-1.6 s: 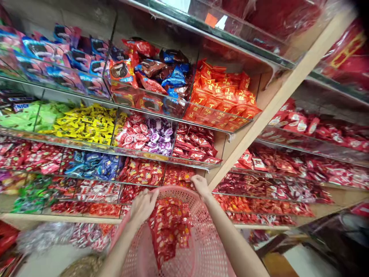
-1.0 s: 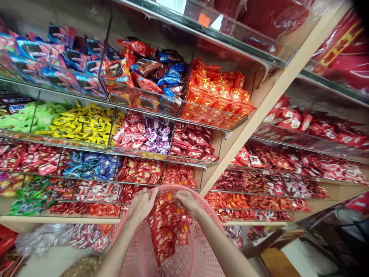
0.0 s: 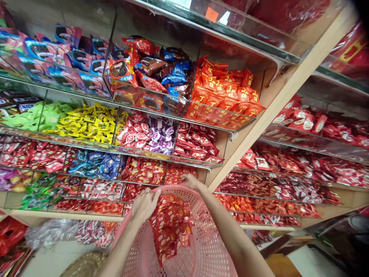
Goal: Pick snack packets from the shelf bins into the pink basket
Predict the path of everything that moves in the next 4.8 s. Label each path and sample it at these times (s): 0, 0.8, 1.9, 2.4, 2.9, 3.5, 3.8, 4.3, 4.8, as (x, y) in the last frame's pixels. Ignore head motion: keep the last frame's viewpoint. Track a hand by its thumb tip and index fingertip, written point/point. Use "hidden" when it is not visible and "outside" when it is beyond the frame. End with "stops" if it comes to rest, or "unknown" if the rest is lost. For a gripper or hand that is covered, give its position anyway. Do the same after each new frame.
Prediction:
red snack packets: (184, 178) hidden (186, 207) (185, 207) hidden hidden hidden hidden hidden
red snack packets: hidden hidden hidden hidden hidden (189, 181) (190, 181) (186, 232) (184, 237)

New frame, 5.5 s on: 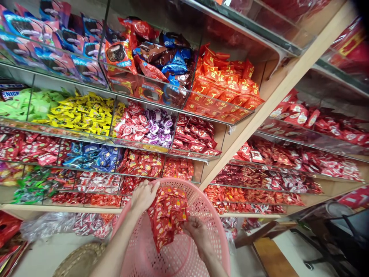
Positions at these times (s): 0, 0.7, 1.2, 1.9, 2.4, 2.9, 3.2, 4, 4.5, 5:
red snack packets: hidden hidden (190, 171) (185, 187) (184, 209) (176, 216) (175, 215) (170, 218) hidden hidden
right hand: (185, 222)/(187, 220) (193, 175)/(194, 175) (191, 171)/(191, 171) (192, 188)/(190, 192) (191, 205)/(189, 208) (178, 212)/(179, 217) (180, 211)/(180, 214) (172, 224)/(171, 219) (187, 173)/(183, 171) (183, 178)/(182, 175)

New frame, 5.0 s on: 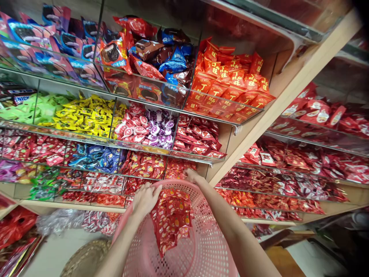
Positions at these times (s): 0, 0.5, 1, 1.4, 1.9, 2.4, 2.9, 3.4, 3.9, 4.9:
red snack packets: (186, 172) (188, 169) (187, 188) (185, 197) (192, 197) (183, 196) (181, 197) (182, 204) (182, 204) hidden
red snack packets: hidden hidden hidden hidden hidden hidden hidden (191, 171) (191, 171) (187, 200)
right hand: (186, 180)/(185, 177) (193, 169)/(194, 171) (196, 192)/(196, 191) (189, 202)/(192, 191) (199, 200)/(202, 190) (183, 190)/(186, 186) (183, 185)/(186, 186) (189, 176)/(190, 174) (191, 175)/(191, 173) (194, 204)/(193, 202)

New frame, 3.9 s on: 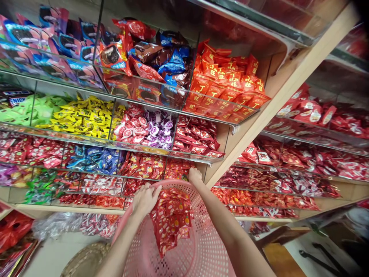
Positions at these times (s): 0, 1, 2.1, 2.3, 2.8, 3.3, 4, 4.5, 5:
pink plastic basket: (174, 238) (172, 239) (170, 243) (170, 242) (171, 242) (171, 243) (171, 243) (176, 246) (192, 265)
red snack packets: (190, 171) (187, 200) (180, 223) (179, 221) (183, 222) (185, 221) (184, 221) (185, 222) (201, 239)
left hand: (160, 189)/(155, 193) (160, 188)/(155, 193) (160, 188)/(156, 192) (160, 188)/(155, 192) (159, 188)/(155, 193) (160, 188)/(155, 193) (160, 188)/(155, 193) (162, 188)/(156, 196) (176, 199)/(165, 205)
right hand: (190, 175)/(190, 173) (194, 204)/(193, 202) (179, 232)/(182, 230) (180, 226)/(182, 227) (183, 227)/(186, 222) (186, 228)/(186, 221) (200, 217)/(202, 210) (224, 249)/(224, 241) unknown

